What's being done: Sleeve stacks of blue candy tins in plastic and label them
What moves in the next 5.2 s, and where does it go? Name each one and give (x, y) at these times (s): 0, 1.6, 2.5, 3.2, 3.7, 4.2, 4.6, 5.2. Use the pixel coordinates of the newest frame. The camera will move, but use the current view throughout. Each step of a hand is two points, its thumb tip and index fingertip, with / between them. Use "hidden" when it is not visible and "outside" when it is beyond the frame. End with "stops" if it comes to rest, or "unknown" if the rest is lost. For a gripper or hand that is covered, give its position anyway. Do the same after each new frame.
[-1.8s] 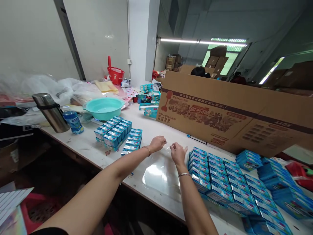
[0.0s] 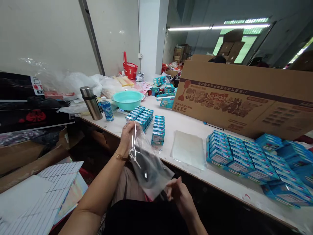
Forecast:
clear plastic sleeve: (148, 164) (155, 190) (159, 189) (151, 162) (148, 164) (158, 202) (158, 206) (157, 172)
left hand: (136, 122)/(134, 128) (145, 150)/(143, 156) (143, 152)/(129, 152) (134, 131)/(135, 141) (127, 121)/(132, 126) (155, 141)/(156, 149) (152, 153)/(150, 162) (150, 140)/(149, 147)
right hand: (179, 175)/(167, 182) (171, 152)/(173, 147) (154, 147)/(157, 151) (168, 182)/(162, 185) (176, 211)/(164, 225) (166, 153)/(162, 157) (173, 154)/(173, 160) (167, 140)/(166, 146)

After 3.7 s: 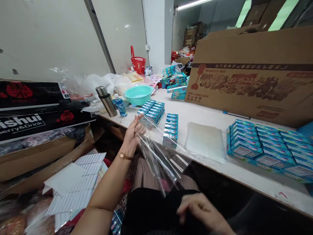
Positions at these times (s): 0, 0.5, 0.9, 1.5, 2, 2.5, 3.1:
clear plastic sleeve: (161, 155) (173, 191) (173, 194) (170, 163) (178, 181) (172, 173) (172, 176)
left hand: (138, 115)/(143, 119) (167, 133)/(169, 141) (165, 145)/(163, 154) (162, 133)/(162, 139) (162, 139)/(162, 143) (164, 138)/(162, 144) (164, 141)/(166, 146)
right hand: (191, 201)/(180, 213) (179, 145)/(175, 149) (186, 145)/(187, 152) (180, 132)/(180, 139) (179, 139)/(180, 145) (180, 137)/(177, 144) (181, 139)/(175, 144)

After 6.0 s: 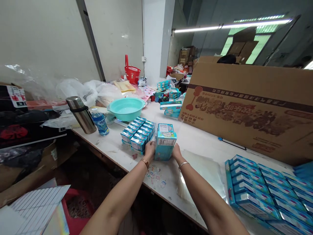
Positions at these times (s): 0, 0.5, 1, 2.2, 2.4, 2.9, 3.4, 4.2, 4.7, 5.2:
stack of blue candy tins: (165, 142) (168, 159) (167, 163) stops
clear plastic sleeve: (165, 138) (168, 170) (167, 172) (166, 171) (166, 172) (165, 173) (166, 173) (165, 173) (168, 172) (168, 173)
left hand: (157, 141)/(156, 142) (161, 131)/(160, 133) (155, 135)/(163, 143) (161, 147)/(160, 147) (160, 146)/(159, 148) (161, 144)/(158, 148) (160, 144)/(158, 146) (158, 139)/(160, 145) (161, 140)/(161, 143) (163, 138)/(161, 142)
right hand: (167, 138)/(167, 141) (174, 132)/(170, 136) (176, 136)/(167, 140) (169, 142)/(171, 144) (166, 146)/(169, 148) (166, 143)/(171, 148) (164, 143)/(169, 147) (160, 143)/(161, 142) (168, 140)/(169, 138) (173, 140)/(174, 141)

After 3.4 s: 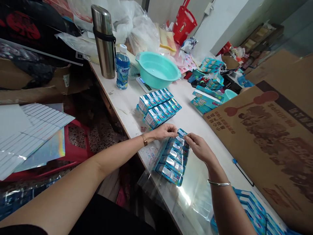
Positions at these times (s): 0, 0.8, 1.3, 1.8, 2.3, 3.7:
stack of blue candy tins: (174, 158) (173, 158) (174, 156) (175, 158) (171, 164) outside
clear plastic sleeve: (170, 166) (169, 166) (170, 165) (171, 167) (169, 170) outside
left hand: (181, 136)/(175, 135) (181, 129)/(177, 135) (183, 131)/(179, 134) (185, 130)/(179, 133) (182, 130)/(175, 131) outside
right hand: (184, 136)/(185, 143) (180, 135)/(182, 133) (190, 136)/(190, 134) (196, 140)/(194, 139) (196, 139)/(189, 137) unknown

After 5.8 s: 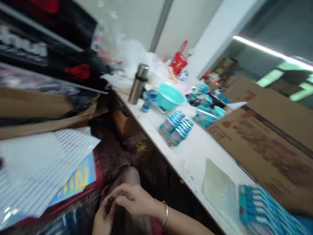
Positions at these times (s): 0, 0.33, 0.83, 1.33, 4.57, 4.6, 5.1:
stack of blue candy tins: (180, 132) (180, 132) (182, 131) (188, 151) (215, 161) stops
clear plastic sleeve: (220, 193) (220, 193) (220, 193) (209, 185) (220, 184) (229, 188) (199, 210)
right hand: (115, 203)/(110, 199) (223, 206)/(210, 201) (225, 181)/(222, 178) (226, 173)/(220, 171) (215, 180)/(210, 184) (217, 180)/(211, 185) (217, 172)/(209, 172)

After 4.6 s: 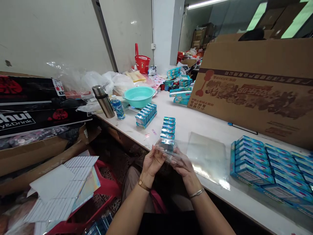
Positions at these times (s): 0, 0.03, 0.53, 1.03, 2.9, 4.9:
stack of blue candy tins: (168, 133) (168, 133) (168, 133) (168, 133) (165, 119) (165, 122)
clear plastic sleeve: (181, 150) (188, 150) (165, 178) (163, 198) (161, 94) (166, 118)
left hand: (155, 145)/(157, 142) (156, 146)/(158, 144) (157, 142)/(157, 142) (161, 153)/(161, 155) (159, 110)/(157, 113) unknown
right hand: (174, 148)/(176, 154) (175, 148)/(177, 154) (177, 141)/(177, 144) (180, 150)/(177, 157) (174, 106)/(176, 113) (169, 120)/(168, 122)

